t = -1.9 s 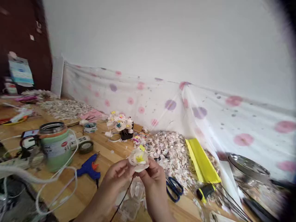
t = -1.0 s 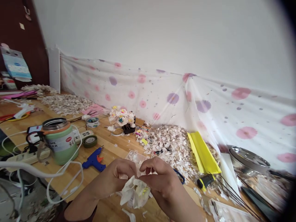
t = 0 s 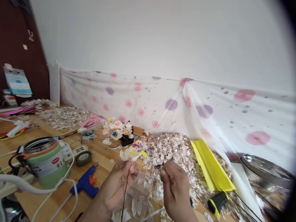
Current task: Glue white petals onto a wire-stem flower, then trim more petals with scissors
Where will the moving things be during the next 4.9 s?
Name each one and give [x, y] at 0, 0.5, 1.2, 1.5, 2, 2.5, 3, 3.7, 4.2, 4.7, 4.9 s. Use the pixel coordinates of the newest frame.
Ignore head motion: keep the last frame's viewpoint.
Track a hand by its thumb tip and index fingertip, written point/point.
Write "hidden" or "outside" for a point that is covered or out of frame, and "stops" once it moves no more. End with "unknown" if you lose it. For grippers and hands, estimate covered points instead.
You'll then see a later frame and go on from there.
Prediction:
white wire-stem flower with yellow center: [130, 154] [144, 155] [147, 163] [151, 164] [151, 164] [141, 174] [137, 177] [127, 160] [137, 154] [140, 155] [139, 154]
left hand: [132, 162]/[129, 166] [147, 163]/[146, 165] [149, 173]/[146, 164] [151, 174]/[149, 168] [146, 173]/[144, 166] [141, 182]/[141, 173] [139, 181]/[141, 173] [133, 168]/[129, 174] [136, 170]/[136, 165] [140, 174]/[139, 173] [138, 172]/[137, 169]
right hand: [162, 169]/[167, 186] [151, 166]/[147, 174] [145, 173]/[146, 171] [148, 171]/[147, 170] [148, 170]/[146, 173] [143, 180]/[143, 190] [144, 181]/[139, 189] [137, 188]/[136, 190] [136, 187]/[133, 191] [138, 186]/[134, 192] [141, 185]/[137, 191]

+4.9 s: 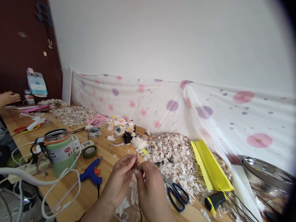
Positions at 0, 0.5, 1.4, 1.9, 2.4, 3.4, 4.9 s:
white wire-stem flower with yellow center: [139, 145] [157, 141] [149, 142] [140, 146] [142, 152] [146, 155] [128, 143]
left hand: [137, 158]/[136, 157] [138, 162]/[136, 160] [139, 155]/[143, 157] [139, 154]/[139, 152] [140, 156]/[142, 157] [145, 163]/[147, 162] [135, 147]/[136, 148]
right hand: [139, 172]/[135, 176] [151, 161]/[150, 169] [141, 164]/[142, 172] [139, 170]/[139, 174] [145, 165]/[149, 166] [153, 162]/[150, 162] [140, 168]/[139, 166]

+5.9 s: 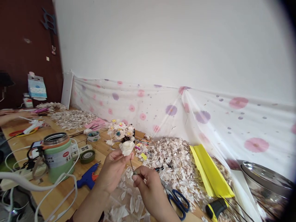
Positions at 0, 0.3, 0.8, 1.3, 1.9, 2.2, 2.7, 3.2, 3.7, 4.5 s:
white wire-stem flower with yellow center: [127, 149] [128, 155] [136, 165] [139, 166] [140, 170] [141, 169] [140, 173] [139, 169] [136, 166] [137, 159]
left hand: [131, 154]/[129, 155] [133, 165]/[129, 158] [138, 172]/[139, 162] [141, 174]/[143, 163] [142, 179]/[142, 166] [142, 177]/[142, 164] [140, 171]/[144, 174] [140, 168]/[142, 170] [138, 167]/[138, 168] [140, 163]/[138, 152]
right hand: [135, 178]/[136, 186] [133, 180]/[132, 189] [145, 182]/[140, 177] [147, 181]/[142, 173] [146, 183]/[142, 181] [148, 181]/[142, 181] [135, 198]/[137, 180] [130, 203]/[132, 187] [139, 198]/[141, 176] [152, 200]/[150, 177]

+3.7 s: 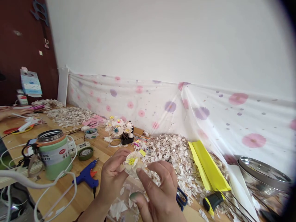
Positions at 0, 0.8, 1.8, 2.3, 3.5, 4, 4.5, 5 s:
white wire-stem flower with yellow center: [134, 163] [135, 155] [149, 134] [150, 136] [149, 134] [84, 143] [89, 155] [94, 160]
left hand: [135, 164]/[135, 164] [138, 160]/[136, 149] [150, 140]/[149, 141] [150, 144]/[149, 147] [151, 146]/[151, 146] [92, 155]/[90, 155] [87, 169]/[89, 170] [92, 171]/[94, 175]
right hand: [136, 195]/[138, 172] [150, 197]/[148, 174] [145, 156]/[147, 170] [145, 157]/[143, 172] [147, 157]/[144, 172] [143, 200]/[145, 216] outside [125, 209]/[123, 214]

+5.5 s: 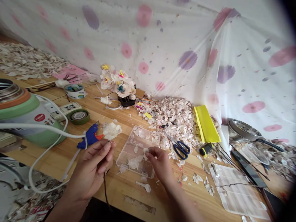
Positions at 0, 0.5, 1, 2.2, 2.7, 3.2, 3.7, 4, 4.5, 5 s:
white wire-stem flower with yellow center: [111, 131] [123, 132] [116, 136] outside [23, 125] [71, 117] [107, 123] [100, 123] [117, 127] [139, 133]
blue hot glue gun: [90, 136] [90, 136] [90, 136] [85, 136] [123, 125] [129, 128] [123, 137] [126, 133] [204, 133] [240, 144]
small white petal: [146, 153] [143, 154] hidden hidden hidden hidden [114, 153] [116, 149] [128, 145] hidden
left hand: [113, 146]/[115, 146] [123, 143]/[124, 145] [116, 148]/[120, 150] outside/[18, 172] [22, 153]/[43, 136] [72, 135]/[81, 132] [115, 140]/[116, 137] [111, 142]/[107, 137] [126, 141]/[121, 136] [140, 139]/[136, 138]
right hand: [148, 153]/[146, 156] [145, 155]/[144, 158] [142, 154]/[137, 153] [95, 142]/[95, 137] [124, 123]/[122, 132] [146, 123]/[124, 137] [142, 130]/[117, 146] [144, 130]/[123, 141] [218, 135]/[181, 137] [254, 146]/[201, 149]

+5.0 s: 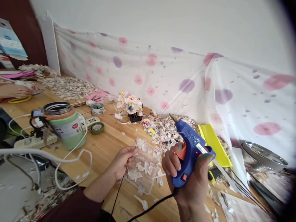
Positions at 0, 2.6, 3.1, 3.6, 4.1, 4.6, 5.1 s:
white wire-stem flower with yellow center: [141, 144] hidden [87, 140] [117, 133] [118, 133] stops
blue hot glue gun: [191, 144] hidden hidden hidden [137, 191] [134, 191] [131, 189]

